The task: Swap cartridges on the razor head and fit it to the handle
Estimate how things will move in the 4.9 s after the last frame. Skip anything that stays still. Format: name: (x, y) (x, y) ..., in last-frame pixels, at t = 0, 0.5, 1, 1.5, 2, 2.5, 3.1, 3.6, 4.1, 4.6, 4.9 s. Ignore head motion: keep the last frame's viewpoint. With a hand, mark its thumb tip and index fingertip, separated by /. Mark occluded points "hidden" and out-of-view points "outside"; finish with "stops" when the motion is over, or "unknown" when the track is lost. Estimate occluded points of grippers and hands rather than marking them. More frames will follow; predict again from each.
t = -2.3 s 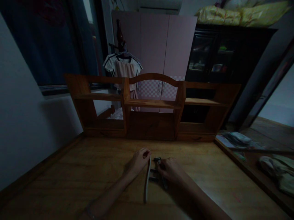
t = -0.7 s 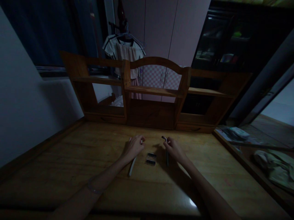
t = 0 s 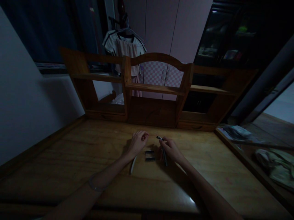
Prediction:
black and silver razor handle: (164, 152) (168, 143) (166, 141) (163, 144) (164, 143) (164, 143) (169, 138) (170, 138) (169, 138) stops
dark razor cartridge: (159, 137) (163, 135) (160, 133) (155, 137) (154, 138) (156, 137) (154, 138) (154, 152) (153, 153) stops
left hand: (148, 136)/(149, 136) (153, 141)/(153, 145) (152, 136)/(154, 136) (155, 138)/(156, 137) (151, 135)/(154, 136) (155, 138)/(157, 138) (154, 139)/(154, 139) (153, 152)/(153, 153) (152, 154)/(151, 154) (151, 155)/(152, 150) (151, 155)/(152, 148)
right hand: (161, 140)/(159, 143) (164, 138)/(163, 140) (162, 139)/(160, 136) (158, 143)/(159, 147) (159, 142)/(160, 147) (159, 141)/(162, 148) (168, 134)/(167, 142) (167, 134)/(166, 141) (166, 135)/(165, 141) stops

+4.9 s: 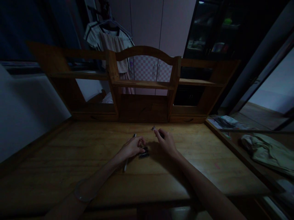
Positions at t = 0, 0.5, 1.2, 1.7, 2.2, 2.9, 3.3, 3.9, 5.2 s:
black and silver razor handle: (159, 134) (161, 132) (161, 132) (158, 134) (157, 134) (163, 129) (156, 135) stops
white toothbrush: (126, 162) (129, 154) (131, 126) (138, 133) (137, 134) (136, 133) (137, 134) (136, 133) (139, 134)
left hand: (144, 151)/(145, 145) (133, 152)/(129, 152) (137, 128)/(136, 131) (142, 133)/(137, 142) (142, 133)/(137, 144) (141, 133)/(136, 143) (142, 134)/(138, 141) (141, 133)/(138, 139) (142, 133)/(139, 141)
right hand: (156, 131)/(157, 137) (159, 133)/(159, 131) (160, 127)/(161, 133) (157, 130)/(156, 134) (156, 131)/(155, 135) (163, 126)/(161, 130) (156, 132)/(155, 137) stops

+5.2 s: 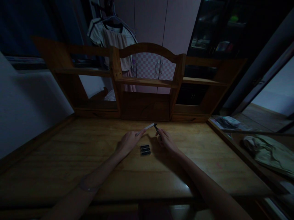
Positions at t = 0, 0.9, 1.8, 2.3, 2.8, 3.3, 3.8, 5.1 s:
left hand: (144, 131)/(140, 139) (142, 130)/(138, 139) (143, 131)/(140, 139) (142, 129)/(142, 133) (145, 132)/(144, 136) stops

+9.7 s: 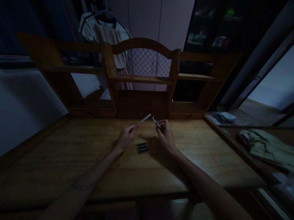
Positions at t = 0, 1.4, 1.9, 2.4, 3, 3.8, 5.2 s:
right hand: (159, 128)/(159, 125) (157, 129)/(158, 134) (157, 129)/(158, 133) (158, 128)/(159, 133) (158, 128)/(158, 133) (157, 129)/(157, 134) (158, 129)/(158, 132)

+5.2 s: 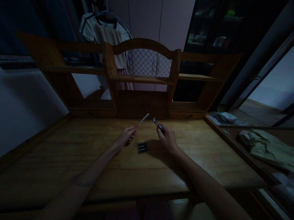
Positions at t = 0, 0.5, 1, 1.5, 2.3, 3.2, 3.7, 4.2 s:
left hand: (138, 126)/(135, 134) (140, 128)/(136, 136) (141, 129)/(137, 137) (142, 131)/(140, 136) (141, 129)/(136, 136) (138, 127)/(134, 134) (140, 129)/(135, 135) (141, 129)/(137, 135)

